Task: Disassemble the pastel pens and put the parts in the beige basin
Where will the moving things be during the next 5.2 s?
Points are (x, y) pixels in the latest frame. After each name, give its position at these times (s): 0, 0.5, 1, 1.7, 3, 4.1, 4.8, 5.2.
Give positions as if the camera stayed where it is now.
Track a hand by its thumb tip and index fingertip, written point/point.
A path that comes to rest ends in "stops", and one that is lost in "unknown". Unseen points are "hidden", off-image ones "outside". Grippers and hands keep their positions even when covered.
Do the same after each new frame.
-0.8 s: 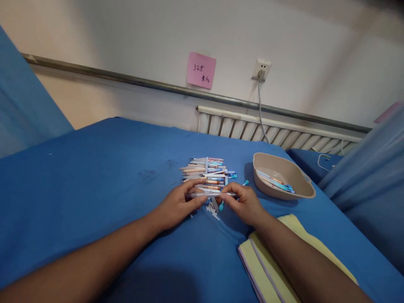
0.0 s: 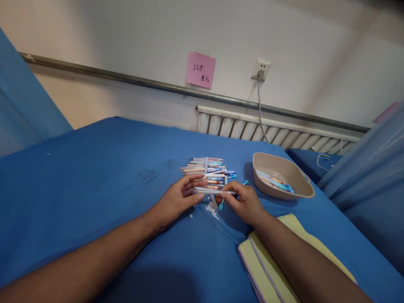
white pastel pen: (215, 192) (215, 194) (216, 193) (274, 167) hidden hidden hidden hidden
pale blue pen barrel: hidden hidden hidden hidden (195, 194) (197, 192) (189, 176) (186, 173)
left hand: (205, 195)/(205, 186) (203, 188)/(204, 194) (205, 194)/(203, 196) (203, 193)/(203, 186) (192, 183)/(194, 180) (192, 197)/(196, 191) (185, 182)/(188, 179) (186, 178)/(187, 176)
right hand: (223, 195)/(221, 197) (222, 196)/(221, 197) (222, 196)/(220, 195) (276, 170)/(276, 170) (224, 190)/(223, 191) (219, 196)/(216, 195) (217, 194)/(215, 196) (212, 195)/(212, 195)

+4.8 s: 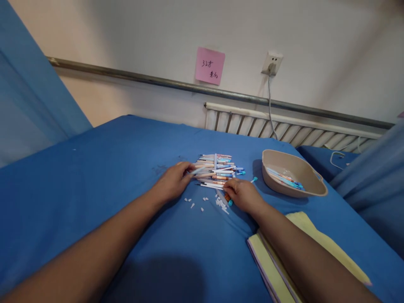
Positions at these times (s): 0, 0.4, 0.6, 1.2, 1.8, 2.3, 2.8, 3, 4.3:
pale blue pen barrel: (199, 170) (197, 168) (199, 168) (197, 165) (201, 169) (198, 172) (208, 184) (208, 183) (187, 166)
white ink refill with dark tip: (211, 185) (208, 188) (207, 189) (212, 185) (226, 168) (224, 170) hidden hidden (209, 193)
left hand: (195, 176)/(198, 173) (197, 172)/(197, 170) (197, 171)/(197, 170) (194, 165)/(195, 170) (196, 166)/(195, 175) (200, 171)/(199, 173) (212, 188)/(209, 179) (212, 188)/(209, 178) (195, 166)/(191, 162)
right hand: (226, 189)/(224, 191) (221, 189)/(221, 189) (219, 190)/(219, 189) (222, 189)/(218, 187) (234, 174)/(231, 178) (232, 176)/(231, 181) (223, 182)/(219, 180) (222, 183)/(219, 178) (225, 187)/(224, 186)

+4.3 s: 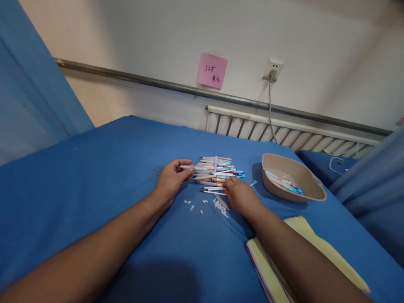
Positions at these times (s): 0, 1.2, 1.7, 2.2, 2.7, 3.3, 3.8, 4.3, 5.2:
pale blue pen barrel: (189, 167) (187, 165) (188, 164) (191, 168) (209, 184) (217, 194) (205, 180) stops
thin white ink refill: (216, 193) (211, 182) (217, 177) (219, 177) (227, 183) (226, 187) (211, 167) stops
left hand: (196, 168)/(192, 164) (193, 165)/(189, 162) (192, 164)/(189, 160) (197, 168)/(193, 164) (212, 186)/(208, 182) (220, 198)/(221, 200) (210, 182)/(207, 180) stops
right hand: (226, 189)/(224, 189) (220, 191)/(216, 187) (225, 187)/(221, 186) (228, 185)/(222, 183) (228, 183)/(223, 178) (251, 172)/(227, 166) (233, 193)/(233, 195) (243, 180)/(242, 184) (236, 185)/(235, 180)

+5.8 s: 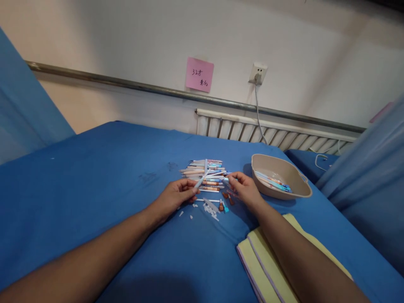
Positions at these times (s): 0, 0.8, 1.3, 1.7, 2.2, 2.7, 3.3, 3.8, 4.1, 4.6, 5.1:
pale blue pen barrel: (197, 186) (202, 193) (200, 195) (203, 192) (205, 192) (201, 191) (207, 195) (201, 184) (202, 184) (203, 188) (203, 188)
blue and turquoise pen top section: (222, 178) (222, 188) (220, 191) (220, 190) (220, 192) (219, 191) (222, 187) (211, 173) (214, 176) (217, 181) (218, 182)
small turquoise pen topper: (226, 209) (226, 209) (226, 209) (226, 209) (226, 209) (226, 209) (226, 209) (224, 204) (224, 186) (227, 179) (227, 181)
left hand: (201, 191)/(200, 188) (203, 195)/(205, 196) (204, 199)/(206, 194) (201, 189)/(197, 198) (202, 189)/(202, 194) (202, 194)/(201, 185) (205, 200)/(206, 201) (200, 194)/(196, 189) stops
right hand: (229, 178)/(228, 181) (220, 188)/(220, 188) (217, 193)/(214, 191) (217, 193)/(213, 190) (217, 194)/(213, 191) (218, 194)/(213, 192) (234, 179)/(227, 177) (225, 212)/(222, 209) (225, 190)/(224, 188) (230, 179)/(228, 179) (230, 179)/(228, 181)

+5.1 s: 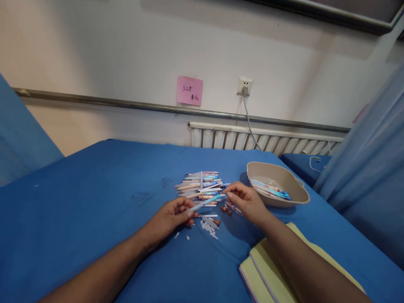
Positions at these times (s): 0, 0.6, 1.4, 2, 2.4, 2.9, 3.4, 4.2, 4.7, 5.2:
pale blue pen barrel: (201, 205) (197, 207) (201, 209) (200, 210) (199, 216) (206, 215) (212, 189) (277, 172) (274, 179) (276, 180)
blue and turquoise pen top section: (215, 199) (212, 201) (215, 202) (214, 200) (212, 207) (219, 206) (220, 180) (287, 174) (283, 183) (291, 186)
small turquoise pen topper: (224, 195) (223, 196) (225, 196) (223, 194) (220, 202) (226, 200) (226, 173) (297, 174) (293, 185) (301, 189)
left hand: (197, 213)/(194, 210) (196, 212)/(193, 211) (197, 214)/(196, 217) (199, 220)/(200, 223) (200, 227)/(199, 226) (202, 226)/(204, 228) (209, 200)/(208, 197) (264, 173)/(265, 174) (265, 178)/(264, 179) (251, 174)/(249, 171)
right hand: (227, 194)/(226, 195) (229, 197)/(222, 196) (224, 195)/(226, 194) (225, 197)/(221, 193) (220, 199)/(224, 204) (227, 198)/(223, 205) (226, 185)/(221, 198) (218, 198)/(211, 196) (213, 209)/(205, 198) (225, 187)/(220, 188)

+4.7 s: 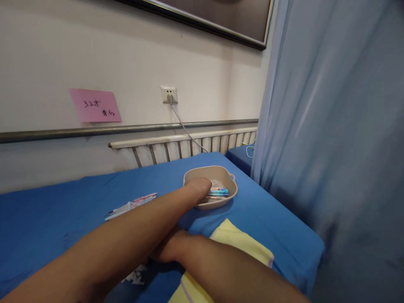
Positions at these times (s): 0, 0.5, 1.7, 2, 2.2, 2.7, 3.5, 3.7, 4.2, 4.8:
pale blue pen barrel: (211, 190) (204, 196) hidden hidden hidden hidden hidden hidden hidden hidden
white ink refill with dark tip: (124, 277) (124, 277) (117, 288) (122, 281) (126, 269) (115, 274) (109, 281) (109, 286) (111, 289) (122, 255)
left hand: (205, 191)/(206, 191) (176, 199)/(178, 195) (62, 270)/(69, 263) (68, 291)/(72, 285) (67, 292)/(70, 293) (84, 296)/(88, 289) (86, 299)/(92, 293) (91, 298)/(96, 289) (93, 296)/(98, 283) (121, 294)/(134, 274)
right hand: (140, 260)/(129, 251) (152, 225)/(149, 228) (147, 272)/(140, 275) (149, 270)/(144, 272) (150, 266)/(146, 269) (142, 256)/(141, 260) (140, 262)/(138, 265) (136, 268)/(136, 273) (129, 285)/(130, 290) (133, 259)/(138, 262)

